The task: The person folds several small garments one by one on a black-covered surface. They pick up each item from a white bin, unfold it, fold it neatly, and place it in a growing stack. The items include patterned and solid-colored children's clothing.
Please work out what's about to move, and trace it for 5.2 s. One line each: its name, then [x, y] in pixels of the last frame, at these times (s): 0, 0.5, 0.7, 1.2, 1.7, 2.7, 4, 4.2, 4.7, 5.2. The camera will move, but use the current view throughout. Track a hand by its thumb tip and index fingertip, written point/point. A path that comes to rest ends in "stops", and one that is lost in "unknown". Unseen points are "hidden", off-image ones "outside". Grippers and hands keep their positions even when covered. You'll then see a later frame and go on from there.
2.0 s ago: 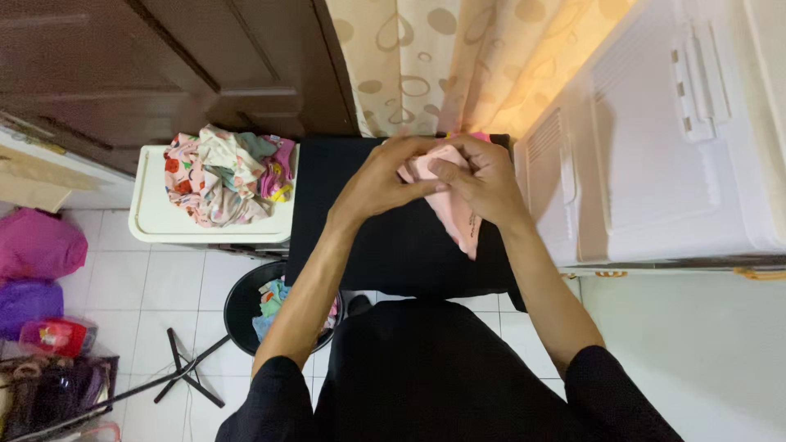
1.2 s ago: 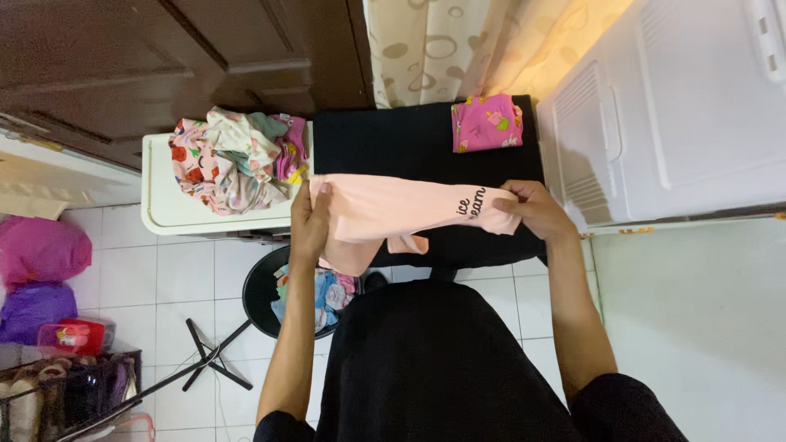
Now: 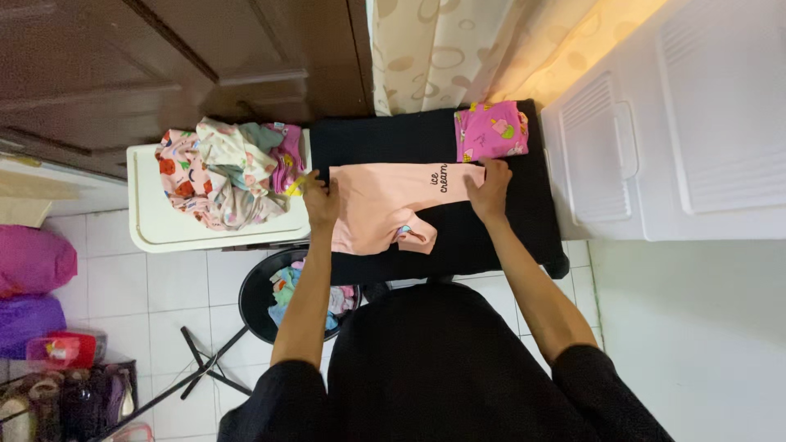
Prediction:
peach ice cream print leggings: [391, 200] [392, 194] [395, 199] [403, 196] [406, 197] [415, 184] [433, 191] [436, 202] [438, 199] [418, 201]
left hand: [334, 182]/[319, 176] [348, 231]/[337, 236] [341, 226]/[334, 232] [339, 231]/[338, 220] [341, 230]/[340, 218] [340, 171]/[332, 174] [358, 184]/[346, 181] [368, 193]/[352, 184] [471, 238]/[459, 206] [473, 222]/[438, 178]
right hand: [464, 181]/[477, 164] [425, 226]/[429, 224] [446, 225]/[452, 215] [466, 260]/[472, 234] [482, 249]/[483, 242] [480, 162]/[490, 160] [505, 174]/[513, 166] [500, 186]/[508, 182] [505, 183]/[506, 181] [454, 186]/[456, 174]

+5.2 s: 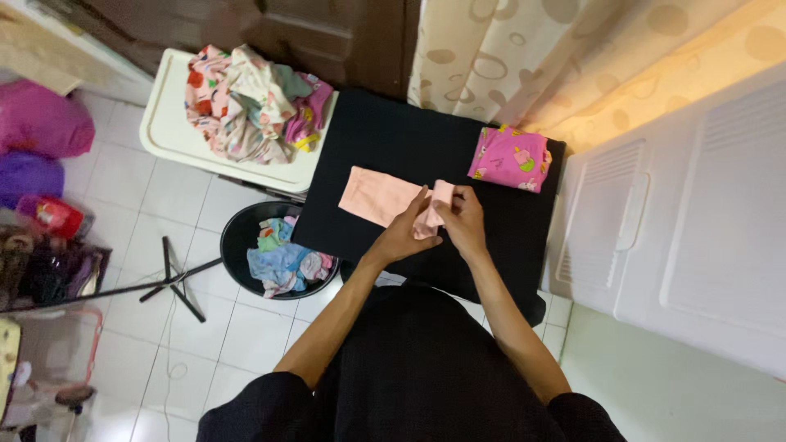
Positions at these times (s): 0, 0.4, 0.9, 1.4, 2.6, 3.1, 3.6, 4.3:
peach ice cream print leggings: [398, 201] [385, 199] [391, 199] [394, 202] [361, 189] [368, 187] [374, 200] [485, 168]
left hand: [441, 242]/[426, 187] [403, 209]/[405, 195] [405, 197]/[415, 189] [404, 200]/[404, 186] [351, 183]/[348, 158] [360, 187]/[340, 161] [370, 194]/[375, 183] [478, 152]/[470, 144]
right hand: [437, 201]/[444, 191] [410, 208]/[410, 202] [420, 225]/[446, 202] [418, 231]/[429, 202] [360, 200]/[367, 182] [352, 211]/[368, 186] [375, 204]/[403, 172] [513, 164]/[510, 162]

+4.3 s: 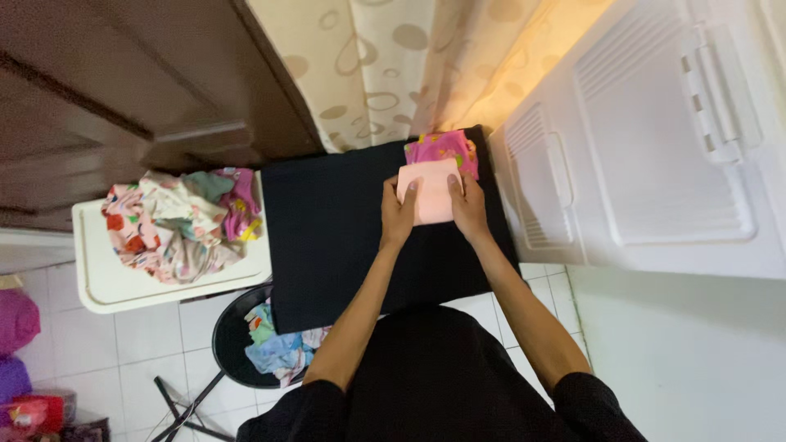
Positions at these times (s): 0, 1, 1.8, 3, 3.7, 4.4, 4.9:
peach ice cream print leggings: [430, 192] [456, 163] [462, 165] [432, 158] stops
cream strawberry print shorts: [179, 204] [179, 204] [179, 204] [179, 204] [177, 198] [284, 218] [272, 225]
left hand: [415, 183]/[406, 177] [445, 156]/[432, 148] [437, 172]/[422, 158] [184, 279]/[180, 276] [161, 248]/[136, 238] [227, 208]/[235, 199] [247, 214]/[254, 209]
right hand: [451, 178]/[448, 176] [476, 151]/[479, 146] [478, 160]/[491, 145] [230, 244]/[228, 238] [176, 186]/[179, 183] [310, 188]/[306, 183] [269, 267]/[265, 246]

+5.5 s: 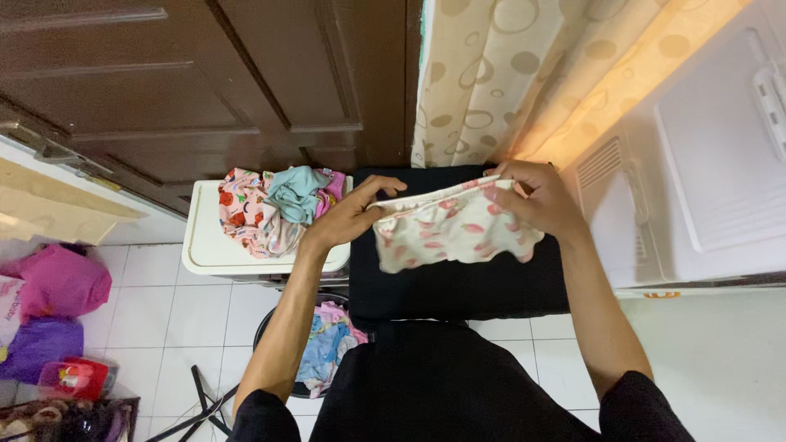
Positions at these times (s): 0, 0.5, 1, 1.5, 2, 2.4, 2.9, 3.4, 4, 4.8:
cream strawberry print shorts: [452, 227] [439, 216] [437, 236] [443, 224] [447, 213] [437, 270] [437, 250] [435, 248] [424, 242] [416, 252]
left hand: [387, 211]/[401, 190] [397, 227]/[400, 215] [391, 221]/[390, 214] [389, 210]/[388, 200] [389, 199]/[388, 191] [387, 219]/[383, 213] [397, 208]/[394, 196] [513, 293]/[507, 278] [448, 279]/[447, 275] [377, 267]/[365, 256]
right hand: [492, 195]/[495, 193] [499, 213]/[502, 203] [493, 220]/[505, 221] [497, 209]/[507, 193] [506, 200]/[507, 196] [490, 218]/[491, 215] [476, 213]/[479, 202] [485, 205]/[483, 203] [472, 199]/[468, 194] [417, 204]/[411, 196]

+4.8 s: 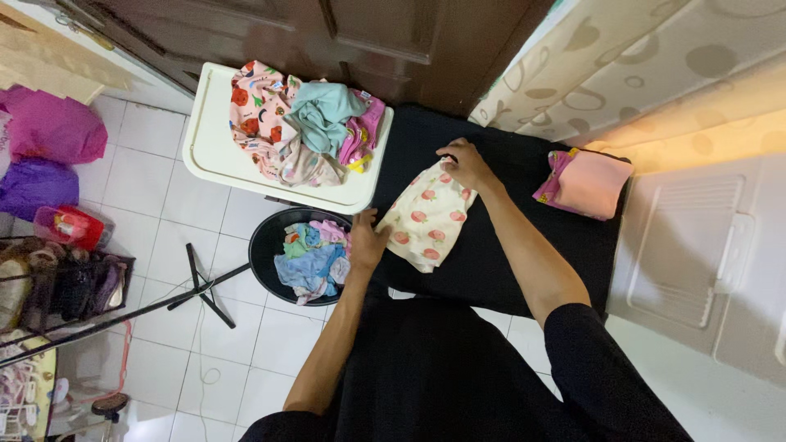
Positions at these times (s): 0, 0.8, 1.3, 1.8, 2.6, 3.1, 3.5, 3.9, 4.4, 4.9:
cream strawberry print shorts: [429, 215] [436, 215] [450, 215] [454, 192] [472, 195] [458, 214] [450, 216] [466, 236] [479, 231] [464, 215]
left hand: [386, 226]/[375, 211] [434, 188]/[427, 153] [463, 186]/[469, 157] [442, 182]/[443, 165] [431, 173]/[424, 165] [456, 194]/[448, 186] [450, 211]/[461, 195] [449, 209]/[468, 196] [455, 230]/[452, 213] [455, 218]/[468, 166]
right hand: [444, 164]/[439, 153] [445, 184]/[448, 164] [466, 183]/[475, 165] [493, 191]/[496, 184] [518, 181]/[525, 181] [476, 204]/[474, 196] [466, 213]/[470, 197] [484, 225]/[483, 214] [513, 214]/[512, 206] [483, 210]/[498, 195]

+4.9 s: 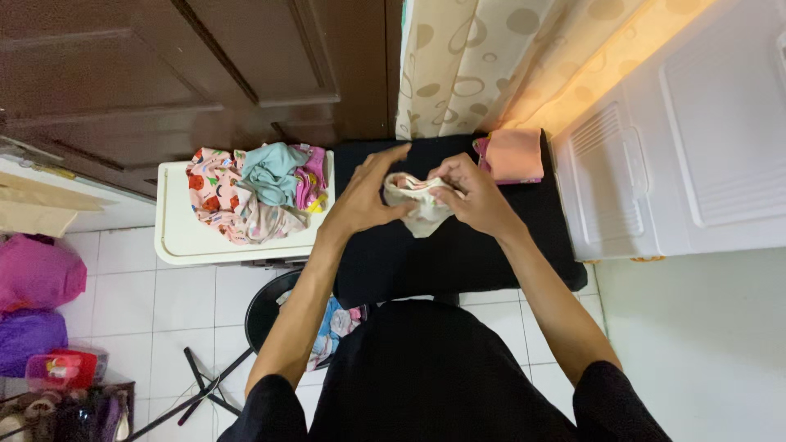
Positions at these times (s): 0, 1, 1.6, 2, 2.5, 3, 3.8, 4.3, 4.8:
cream strawberry print shorts: [419, 203] [425, 200] [422, 205] [422, 168] [424, 225] [434, 225] [420, 217] [425, 216] [455, 213]
left hand: [410, 206]/[403, 158] [369, 187]/[366, 174] [378, 204]/[375, 200] [366, 196]/[364, 185] [378, 259]/[377, 250] [391, 238]/[393, 218] [386, 227]/[384, 209] [393, 218]/[377, 210] [433, 204]/[415, 197]
right hand: [434, 193]/[440, 176] [466, 201]/[469, 193] [467, 192]/[467, 192] [475, 191]/[474, 180] [468, 257]/[465, 246] [398, 236]/[401, 209] [423, 220]/[435, 191] [424, 221]/[437, 190] [428, 234]/[436, 193]

